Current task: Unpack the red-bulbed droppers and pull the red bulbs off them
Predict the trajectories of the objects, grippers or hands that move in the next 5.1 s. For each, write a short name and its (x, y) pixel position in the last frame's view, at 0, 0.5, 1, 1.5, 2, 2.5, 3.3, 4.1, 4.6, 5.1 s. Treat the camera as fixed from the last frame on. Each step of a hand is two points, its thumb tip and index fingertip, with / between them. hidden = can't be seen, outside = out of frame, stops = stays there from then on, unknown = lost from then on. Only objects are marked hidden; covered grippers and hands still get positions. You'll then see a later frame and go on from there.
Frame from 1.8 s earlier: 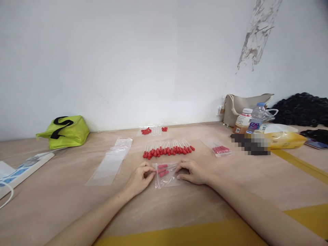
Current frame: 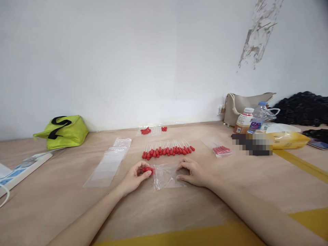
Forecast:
clear zip bag: (168, 176) (168, 176) (168, 176) (168, 176) (168, 176) (168, 176) (169, 176) (166, 175) (159, 176) (104, 175)
bunch of red-bulbed droppers: (153, 169) (120, 148) (159, 147) (159, 149) hidden hidden hidden hidden hidden hidden
left hand: (152, 171)/(151, 169) (119, 149)/(117, 147) (160, 147)/(163, 148) (162, 148)/(164, 149) (143, 151)/(145, 149) (144, 155)/(145, 149) (144, 154)/(144, 152) (151, 183)/(152, 165) (146, 167)/(144, 167) (114, 156)/(112, 157)
right hand: (178, 178)/(178, 173) (178, 178)/(178, 173) (178, 178)/(178, 173) (178, 178)/(178, 172) (178, 178)/(178, 173) (178, 178)/(178, 173) (178, 178)/(178, 173) (178, 186)/(172, 171) (182, 166)/(180, 162) (220, 148)/(229, 151)

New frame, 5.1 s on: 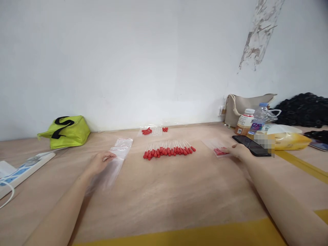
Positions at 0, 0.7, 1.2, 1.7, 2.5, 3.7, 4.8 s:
clear zip bag: (217, 148) (184, 165) (162, 181) (156, 187) (154, 186) (152, 186) (160, 175)
left hand: (116, 155)/(114, 156) (123, 159)/(122, 150) (154, 185)/(159, 173) (161, 176)/(169, 169) (164, 171)/(166, 175) (162, 172)/(162, 174) (158, 182)/(161, 165)
right hand: (221, 149)/(230, 151) (193, 159)/(193, 153) (173, 171)/(171, 165) (167, 178)/(175, 167) (169, 177)/(168, 174) (175, 179)/(171, 182) (170, 179)/(167, 165)

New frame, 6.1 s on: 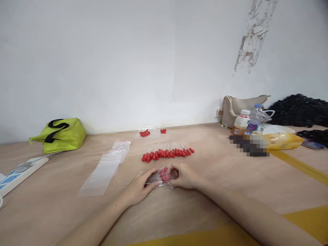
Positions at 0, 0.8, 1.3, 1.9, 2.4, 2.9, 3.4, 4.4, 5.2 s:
few red-bulbed droppers: (164, 174) (175, 171) (181, 139) (170, 148) hidden hidden hidden hidden hidden
small bunch of red-bulbed droppers: hidden (160, 177) (160, 177) (160, 177) (160, 177) (160, 177) (160, 177) (165, 179) (186, 152)
left hand: (157, 183)/(158, 170) (154, 183)/(157, 172) (154, 184)/(157, 172) (154, 184)/(158, 173) (154, 184)/(158, 173) (154, 184)/(158, 173) (154, 184)/(157, 173) (157, 194)/(161, 173) unknown
right hand: (171, 185)/(169, 178) (179, 165)/(181, 165) (183, 138)/(185, 138) (170, 148)/(168, 148) (194, 146)/(189, 145) (187, 149)/(185, 149) (171, 148)/(171, 149) (172, 182)/(172, 177) (194, 147)/(192, 146)

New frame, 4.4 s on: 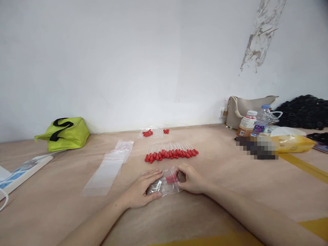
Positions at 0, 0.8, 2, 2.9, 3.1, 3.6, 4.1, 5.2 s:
clear zip bag: (164, 183) hidden (165, 184) (108, 183) (97, 183) (93, 188) stops
small bunch of red-bulbed droppers: (169, 180) (191, 153) hidden hidden hidden hidden hidden hidden
right hand: (176, 183)/(175, 177) (199, 147)/(196, 146) (181, 195)/(171, 189) (181, 201)/(170, 186) (181, 200)/(171, 185) (180, 175)/(175, 168) (179, 159)/(180, 145) (179, 183)/(172, 170)

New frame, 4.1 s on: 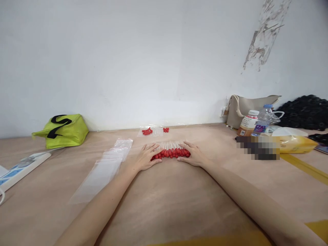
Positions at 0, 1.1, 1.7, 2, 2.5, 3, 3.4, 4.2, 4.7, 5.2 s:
red dropper bulb: hidden (139, 153) (142, 153) (141, 154) (153, 171) (159, 171) (159, 173) (141, 166) (137, 168) (138, 167)
clear dropper tube: hidden hidden hidden hidden (164, 170) (167, 171) (168, 173) (179, 160) (174, 165) (175, 167)
left hand: (161, 161)/(163, 149) (141, 151)/(140, 151) (145, 150)/(143, 154) (141, 148)/(141, 153) (156, 172)/(154, 170) (159, 173)/(161, 171) (159, 174)/(158, 177) (140, 168)/(145, 164) (141, 168)/(139, 168) (143, 169)/(140, 165)
right hand: (179, 159)/(179, 144) (178, 184)/(171, 170) unknown

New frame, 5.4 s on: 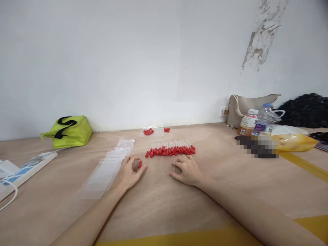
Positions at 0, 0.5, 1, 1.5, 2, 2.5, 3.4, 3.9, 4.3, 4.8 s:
red dropper bulb: (151, 154) (150, 153) (148, 149) (159, 171) (160, 173) (160, 175) (131, 165) (135, 160) hidden hidden
clear dropper tube: hidden hidden (153, 143) (171, 170) (169, 172) (169, 174) (174, 161) (177, 166) (177, 166) hidden
left hand: (144, 165)/(141, 160) (151, 148)/(147, 153) (146, 151)/(145, 154) (157, 173)/(158, 172) (161, 173)/(162, 174) (159, 174)/(158, 179) (137, 162)/(135, 158) (140, 160)/(138, 159) (148, 152)/(145, 155) (146, 157)/(147, 157)
right hand: (170, 173)/(172, 165) (176, 166)/(178, 164) (174, 168)/(178, 166) (174, 173)/(173, 165) (174, 173)/(173, 173) (174, 174)/(176, 176) (174, 162)/(173, 164) (168, 176)/(171, 164) (171, 171)/(174, 162) (176, 164)/(178, 148)

